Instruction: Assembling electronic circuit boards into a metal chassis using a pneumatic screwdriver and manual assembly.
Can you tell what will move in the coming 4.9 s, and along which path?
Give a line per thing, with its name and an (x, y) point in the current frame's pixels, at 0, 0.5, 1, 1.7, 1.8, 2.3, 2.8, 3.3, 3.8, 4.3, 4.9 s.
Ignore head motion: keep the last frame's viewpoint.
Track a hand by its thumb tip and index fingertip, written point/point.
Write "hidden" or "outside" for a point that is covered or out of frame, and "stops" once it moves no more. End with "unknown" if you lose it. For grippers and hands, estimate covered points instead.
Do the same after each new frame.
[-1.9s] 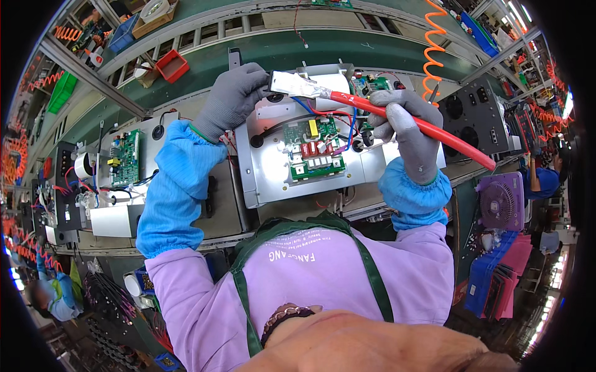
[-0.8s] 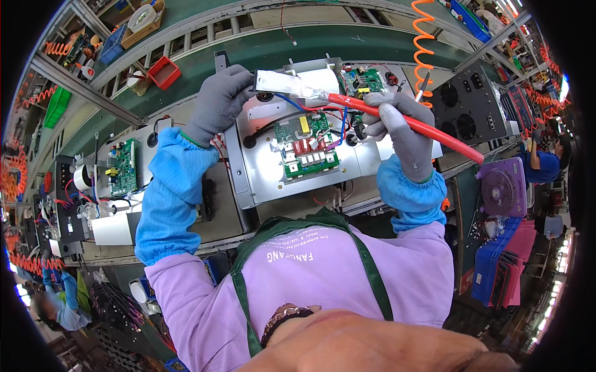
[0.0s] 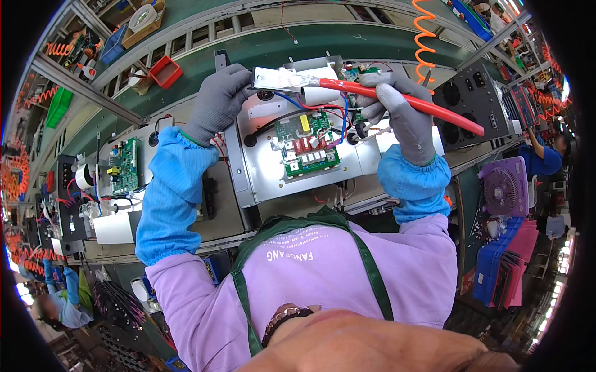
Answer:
red-handled brush: (382, 95) (400, 93) (381, 102) (381, 100) (382, 101) (349, 111) (130, 322) (131, 318) (138, 297) stops
black module with metal base: (277, 80) (275, 78) (275, 78) (277, 77) (279, 77) (256, 134) stops
thin white rectangular pad: hidden hidden hidden hidden hidden hidden hidden (183, 324) (183, 324) (189, 322) (209, 284)
left hand: (254, 89)/(254, 81) (254, 90)/(253, 81) (253, 88)/(253, 79) (254, 87)/(253, 78) (255, 86)/(254, 78) (219, 116)/(225, 94) (148, 295)/(148, 280) (137, 298)/(135, 299) (146, 284)/(145, 287) (198, 313)/(193, 321) (218, 294)/(207, 282)
right hand: (383, 86)/(366, 78) (415, 107)/(401, 84) (394, 106)/(374, 100) (390, 99)/(372, 88) (395, 100)/(378, 89) (340, 148)/(350, 138) (198, 262)/(168, 261) (204, 255)/(190, 258) (203, 255)/(194, 256) (206, 251)/(199, 252) (219, 272)/(206, 271)

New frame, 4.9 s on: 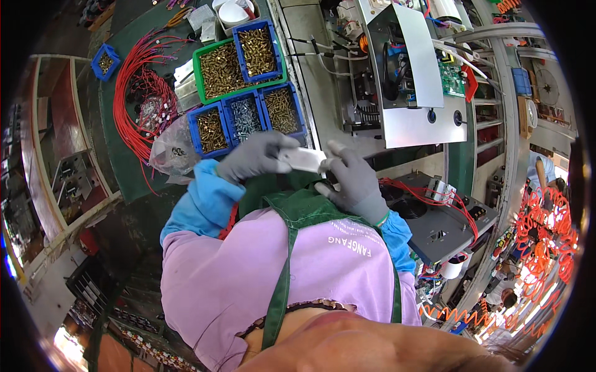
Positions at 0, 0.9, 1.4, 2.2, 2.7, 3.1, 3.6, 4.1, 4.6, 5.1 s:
black module with metal base: (453, 250) (453, 250) (453, 250) (453, 250) (453, 250) (453, 250) (453, 250) (453, 250) (453, 250) (443, 240)
thin white rectangular pad: (303, 159) (436, 252) hidden hidden hidden hidden hidden hidden hidden hidden
small brass screws: hidden hidden hidden hidden hidden hidden (426, 200) (460, 259) hidden hidden
right hand: (326, 180)/(330, 167) (436, 284)/(449, 284) (457, 232)/(461, 233) (445, 225)/(447, 218) (427, 205)/(426, 200) (439, 213)/(438, 209) (469, 266)/(473, 258) (457, 267)/(466, 260) (443, 245)/(448, 241) (438, 243)/(444, 239)

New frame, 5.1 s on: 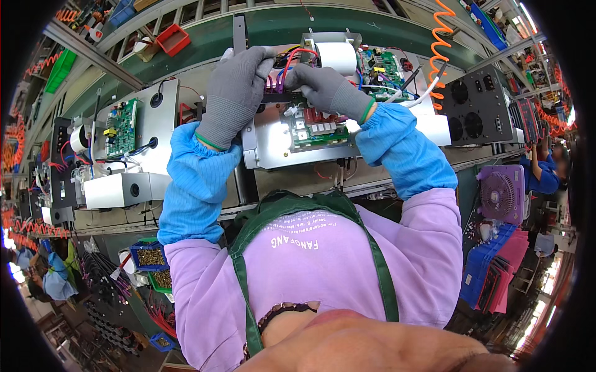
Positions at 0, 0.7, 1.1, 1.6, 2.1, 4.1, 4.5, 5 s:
black module with metal base: (279, 97) (270, 98) (270, 98) (274, 100) (269, 101) (272, 98) (275, 96) (274, 86)
white circuit breaker with red wires: hidden hidden (224, 109) (258, 80) (257, 81) (288, 48) (269, 32) (269, 32)
left hand: (269, 63)/(271, 54) (238, 78)/(222, 47) (232, 88)/(230, 81) (250, 66)/(249, 74) (250, 68)/(250, 75) (284, 34)/(299, 30) (283, 77)/(290, 54) (278, 68)/(277, 57)
right hand: (299, 92)/(292, 84) (282, 63)/(280, 55) (277, 72)/(277, 64) (280, 85)/(276, 76) (272, 95)/(276, 86) (304, 83)/(294, 71) (304, 80)/(295, 69) (323, 152)/(323, 139)

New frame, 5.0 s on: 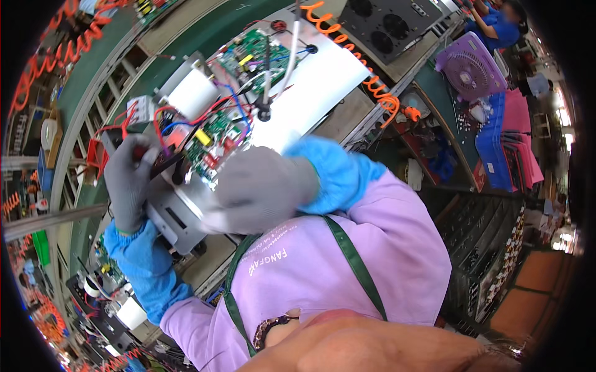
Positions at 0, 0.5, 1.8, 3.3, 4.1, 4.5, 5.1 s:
black module with metal base: (164, 166) (165, 161) (167, 161) (174, 134) stops
pneumatic screwdriver with orange hose: hidden (361, 151) (300, 113) (113, 81) (122, 91) (119, 100) (119, 107)
left hand: (155, 150)/(148, 141) (149, 158)/(144, 151) (157, 150)/(149, 143) (151, 133)/(148, 124) (160, 135)/(152, 133) (163, 137)/(154, 138) (161, 138)/(152, 140)
right hand: (224, 206)/(209, 204) (357, 152)/(362, 149) (276, 152)/(286, 119) (106, 107)/(97, 103) (127, 137)/(107, 127) (129, 145)/(111, 133) (128, 146)/(119, 132)

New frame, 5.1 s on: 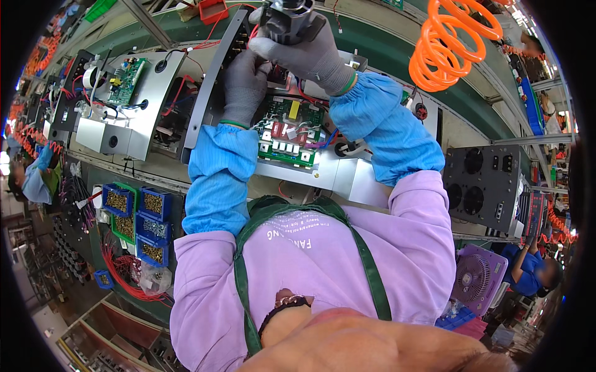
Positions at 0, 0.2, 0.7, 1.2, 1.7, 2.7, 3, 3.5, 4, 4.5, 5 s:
pneumatic screwdriver with orange hose: (285, 17) (279, 18) (284, 18) (286, 15) (290, 15) (281, 17) (280, 15) (277, 14) (292, 13) (296, 14) (301, 14)
left hand: (268, 66)/(262, 59) (268, 69)/(261, 62) (269, 66)/(262, 60) (270, 69)/(263, 62) (269, 68)/(265, 61) (267, 71)/(263, 66) (264, 75)/(263, 67) (263, 82)/(264, 66) (269, 73)/(269, 64) (266, 77)/(269, 63) (267, 83)/(252, 58)
right hand: (254, 47)/(260, 28) (253, 49)/(253, 26) (248, 49)/(259, 30) (252, 47)/(261, 30) (253, 46)/(263, 28) (251, 49)/(261, 29) (258, 47)/(255, 25) (252, 45)/(256, 30) (262, 32)/(265, 14) (265, 35)/(267, 13) (270, 35)/(273, 14)

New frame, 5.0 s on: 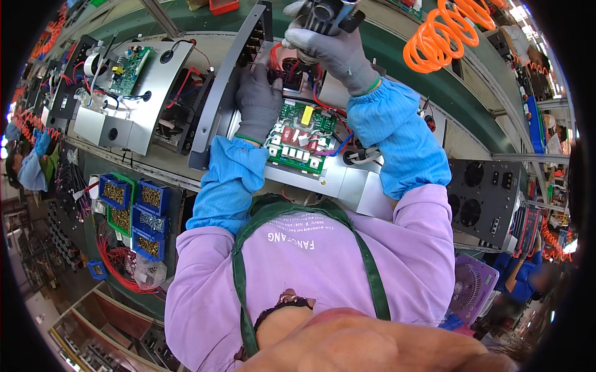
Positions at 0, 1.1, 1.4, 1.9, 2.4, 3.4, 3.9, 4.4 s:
black module with metal base: (292, 79) (274, 76) stops
pneumatic screwdriver with orange hose: (326, 17) (289, 5) (293, 4) (272, 3) (268, 4) (272, 8) (271, 7) (313, 1)
left hand: (278, 82)/(264, 55) (300, 91)/(293, 77) stops
right hand: (291, 36)/(295, 13) (257, 19)/outside (258, 21)/outside (241, 14)/outside (238, 20)/(247, 2) (239, 21)/(252, 4) (241, 21)/(254, 12) (275, 12)/(271, 16)

